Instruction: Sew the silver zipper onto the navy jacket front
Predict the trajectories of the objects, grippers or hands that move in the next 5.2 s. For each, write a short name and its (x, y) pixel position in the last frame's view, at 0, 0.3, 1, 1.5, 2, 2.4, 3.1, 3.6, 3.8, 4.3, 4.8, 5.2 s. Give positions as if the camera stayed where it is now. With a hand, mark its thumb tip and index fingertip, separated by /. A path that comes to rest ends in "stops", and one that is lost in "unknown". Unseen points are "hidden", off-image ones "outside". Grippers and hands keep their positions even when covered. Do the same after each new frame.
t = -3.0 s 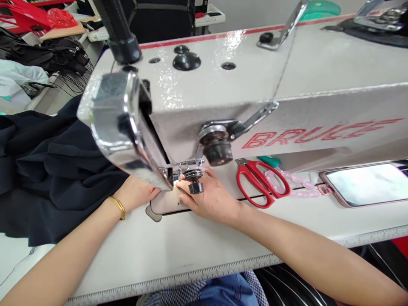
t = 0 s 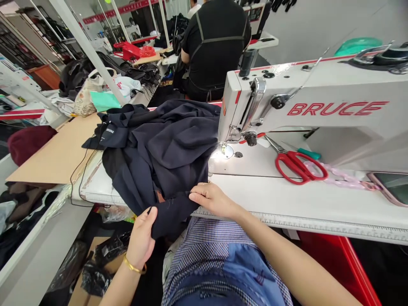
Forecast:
navy jacket: (163, 157) (163, 157) (165, 154) (165, 154) (157, 156) (158, 160) (156, 158) (146, 173) (158, 171) (162, 163) (161, 161) (158, 158)
left hand: (158, 207)/(165, 204) (162, 200)/(161, 188) (169, 206)/(169, 211) (162, 207)/(165, 204) (162, 232)/(167, 231) (187, 260)/(195, 255) (163, 162)/(155, 158) (219, 196)/(227, 176) (207, 199)/(212, 177) (173, 193)/(174, 172) (160, 181)/(164, 165) (167, 170)/(166, 155)
right hand: (189, 194)/(203, 203) (189, 195)/(203, 203) (190, 192)/(199, 203) (198, 194)/(188, 196) (202, 199)/(192, 203) (219, 209)/(212, 212) (208, 167)/(205, 161) (207, 162)/(206, 136) (265, 184)/(247, 169) (250, 216)/(235, 199) (195, 212)/(193, 212) (192, 208)/(190, 207)

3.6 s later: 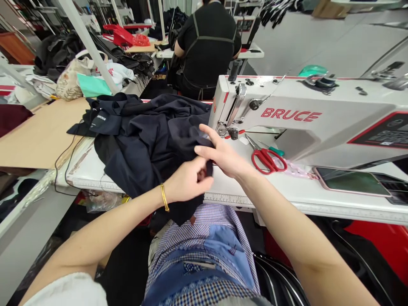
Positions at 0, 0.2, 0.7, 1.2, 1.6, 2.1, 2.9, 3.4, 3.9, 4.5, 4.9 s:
navy jacket: (153, 149) (164, 149) (167, 150) (165, 150) (162, 145) (161, 149) (165, 146) (161, 149) (137, 163) (143, 149) (149, 145)
left hand: (207, 176)/(214, 161) (196, 182)/(201, 164) (165, 179)/(167, 161) (153, 169)/(157, 155) (159, 159)/(159, 146) (162, 171)/(164, 162) (158, 167)/(162, 155) (153, 187)/(155, 178) unknown
right hand: (199, 148)/(199, 128) (241, 168)/(229, 156) (229, 194)/(219, 182) (184, 195)/(182, 196) (182, 191)/(180, 191) (177, 188)/(178, 188) (169, 195)/(167, 174) (164, 185)/(166, 168) (187, 149)/(192, 153) (185, 147)/(189, 148) (186, 147)/(189, 148)

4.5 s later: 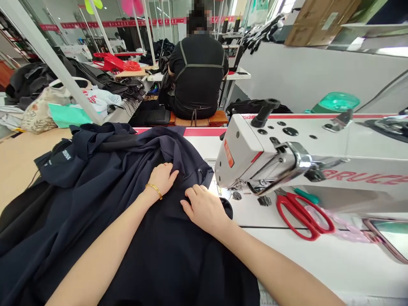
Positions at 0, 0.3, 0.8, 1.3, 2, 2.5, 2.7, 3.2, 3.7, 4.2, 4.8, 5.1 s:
navy jacket: (121, 212) (130, 207) (123, 230) (145, 220) (139, 233) (144, 246) (144, 246) (125, 266) (131, 264) (143, 249) (131, 243) (126, 243)
red-handled scissors: (300, 210) (300, 210) (300, 210) (300, 210) (300, 210) (300, 210) (300, 210) (300, 210) (300, 210) (300, 210) (300, 210) (287, 202)
left hand: (177, 171)/(174, 172) (172, 163)/(174, 162) (170, 162)/(170, 165) outside outside outside outside outside outside outside (156, 298)/(162, 284) (145, 284)/(153, 276)
right hand: (184, 200)/(189, 199) (186, 201)/(190, 201) (185, 202)/(188, 199) (182, 204)/(185, 197) (182, 205)/(185, 199) (183, 204)/(186, 198) (183, 204)/(186, 198) outside outside outside (172, 283)/(174, 298) (285, 216)/(285, 209)

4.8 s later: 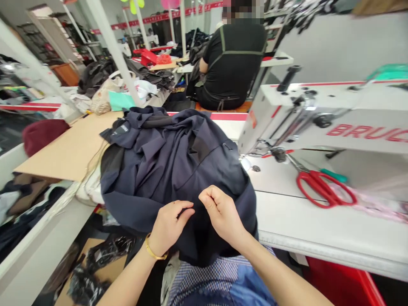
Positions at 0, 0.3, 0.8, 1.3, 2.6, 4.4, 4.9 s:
navy jacket: (175, 174) (171, 177) (170, 175) (179, 176) (185, 176) hidden (151, 196)
red-handled scissors: (320, 184) (310, 177) (322, 181) (262, 221) (217, 230) (315, 183) (326, 190)
left hand: (190, 210)/(193, 205) (182, 202)/(187, 201) (175, 199)/(178, 200) (173, 198)/(177, 201) (175, 199)/(179, 203) unknown
right hand: (203, 196)/(204, 206) (304, 182)/(306, 178) (325, 188)/(329, 176) (264, 227)/(268, 220) (225, 236)/(225, 230) (310, 188)/(314, 183) (212, 170)/(197, 165)

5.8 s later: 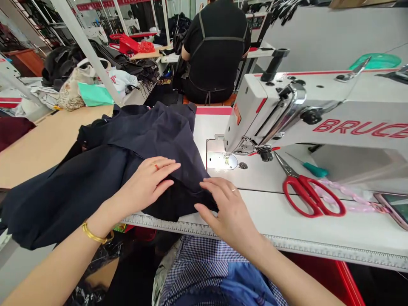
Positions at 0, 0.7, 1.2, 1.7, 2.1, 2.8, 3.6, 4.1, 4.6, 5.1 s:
navy jacket: (121, 166) (122, 168) (131, 177) (144, 174) (136, 180) (132, 176) (132, 176) (130, 177) stops
teal-handled awl: (316, 170) (316, 170) (316, 170) hidden hidden (215, 229) (214, 227) (213, 227) (209, 222) (209, 223)
left hand: (171, 182)/(180, 169) (174, 187)/(167, 193) (201, 210)/(191, 216) (203, 207)/(192, 217) (202, 207)/(190, 219) (200, 208)/(191, 221) (200, 207)/(191, 220) (200, 207)/(189, 219) stops
right hand: (200, 203)/(199, 190) (205, 198)/(204, 209) (209, 198)/(200, 201) (310, 168)/(305, 163) (298, 177)/(295, 180) (221, 238)/(207, 217) (220, 236)/(207, 214) (218, 235)/(205, 215) (212, 222)/(202, 217) (215, 229)/(203, 214)

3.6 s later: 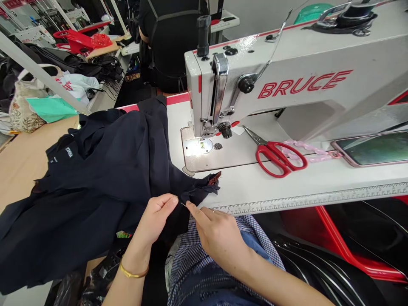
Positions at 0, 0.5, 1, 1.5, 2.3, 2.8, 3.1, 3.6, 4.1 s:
navy jacket: (99, 187) (97, 189) (96, 188) (94, 189) (95, 189) (90, 196) (87, 199) (83, 201) (94, 199)
teal-handled awl: (194, 212) (193, 212) (189, 208) (190, 209) (180, 211) (195, 208) (202, 219) (192, 215) (201, 227)
left hand: (178, 198)/(173, 212) (178, 197)/(171, 211) (175, 195)/(169, 208) (174, 196)/(169, 209) (167, 195)/(169, 212) (167, 210)/(162, 227) (157, 223)/(161, 221) (156, 243)/(157, 233) (179, 240)/(178, 246)
right hand: (201, 218)/(187, 202) (198, 218)/(186, 203) (190, 208)/(182, 206) (196, 213)/(184, 203) (173, 197)/(180, 221) (181, 217)/(179, 195) (192, 207)/(193, 206) (175, 216)/(176, 222) (183, 234)/(178, 233)

